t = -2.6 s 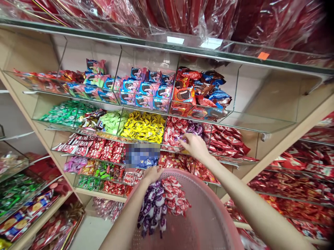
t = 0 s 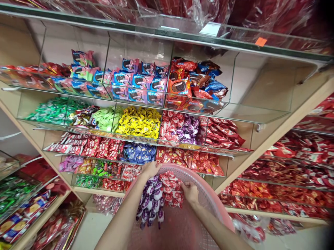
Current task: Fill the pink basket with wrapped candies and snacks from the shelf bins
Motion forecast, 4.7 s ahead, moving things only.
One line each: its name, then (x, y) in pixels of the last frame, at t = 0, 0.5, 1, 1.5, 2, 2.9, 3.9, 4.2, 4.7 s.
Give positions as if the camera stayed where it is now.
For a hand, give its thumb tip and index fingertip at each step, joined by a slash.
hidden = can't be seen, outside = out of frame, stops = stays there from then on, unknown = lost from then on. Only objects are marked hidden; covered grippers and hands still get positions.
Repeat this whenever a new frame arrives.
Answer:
pink plastic basket: (178, 217) (178, 218) (179, 213) (182, 211) (183, 216) (184, 218) (181, 207) (179, 204) (179, 204)
red and white wrapped candy: hidden hidden hidden (166, 127) (166, 128) (180, 178) hidden hidden hidden

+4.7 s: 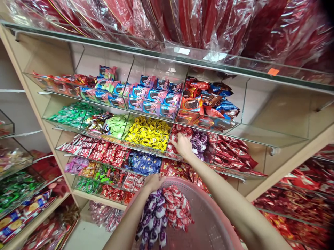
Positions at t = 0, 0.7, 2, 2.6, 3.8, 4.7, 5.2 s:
pink plastic basket: (183, 226) (184, 237) (180, 245) outside outside outside outside
red and white wrapped candy: (174, 139) (179, 139) (183, 207) hidden hidden hidden hidden
left hand: (166, 177)/(161, 182) (166, 177)/(161, 181) (166, 179)/(160, 183) (170, 184)/(163, 188) (173, 197)/(163, 200) (178, 207)/(170, 213) (186, 232)/(181, 241)
right hand: (172, 140)/(177, 137) (177, 140)/(181, 137) (181, 213)/(179, 202) (188, 215)/(184, 204) outside/(260, 232) (284, 241)/(265, 223) (275, 230)/(256, 215)

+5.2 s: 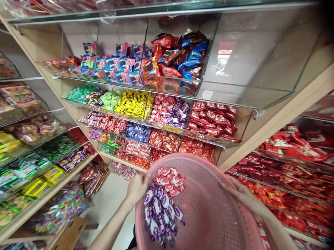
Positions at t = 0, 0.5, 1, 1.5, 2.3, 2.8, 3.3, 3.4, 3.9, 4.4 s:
pink plastic basket: (197, 210) (180, 210) (193, 213) (196, 215) (197, 213) (195, 209) (196, 213) (195, 213) (196, 214) (194, 215)
orange-red candy packet: hidden hidden hidden hidden hidden hidden hidden hidden (205, 155) (200, 167)
left hand: (149, 175)/(147, 180) (135, 187)/(131, 196) (149, 182)/(142, 191) (186, 156)/(180, 161) (187, 158)/(180, 155) (185, 157)/(181, 154) (183, 159)/(180, 153) stops
right hand: (223, 182)/(218, 174) (199, 172)/(202, 176) (210, 176)/(211, 177) unknown

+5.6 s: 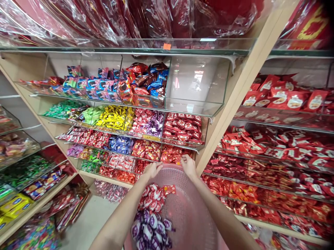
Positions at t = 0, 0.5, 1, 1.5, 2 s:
orange-red candy packet: hidden (181, 159) (183, 162) (171, 182) (168, 185)
right hand: (182, 158)/(181, 157) (182, 154)/(181, 155) (186, 155)/(186, 157) (177, 179)/(179, 182) (174, 183)/(175, 187)

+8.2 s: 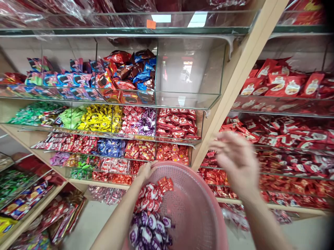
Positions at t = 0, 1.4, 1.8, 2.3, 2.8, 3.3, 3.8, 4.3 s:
pink plastic basket: (175, 214) (172, 211) (171, 211) (174, 211) (174, 210) (172, 207) (173, 210) (173, 210)
orange-red candy packet: hidden (178, 156) (181, 156) (162, 182) stops
right hand: (213, 157)/(214, 139) (178, 158)/(179, 154) (184, 156)/(185, 154) (165, 178)/(167, 174) (170, 171)/(168, 168) (178, 156)/(181, 152) (181, 159)/(183, 153) unknown

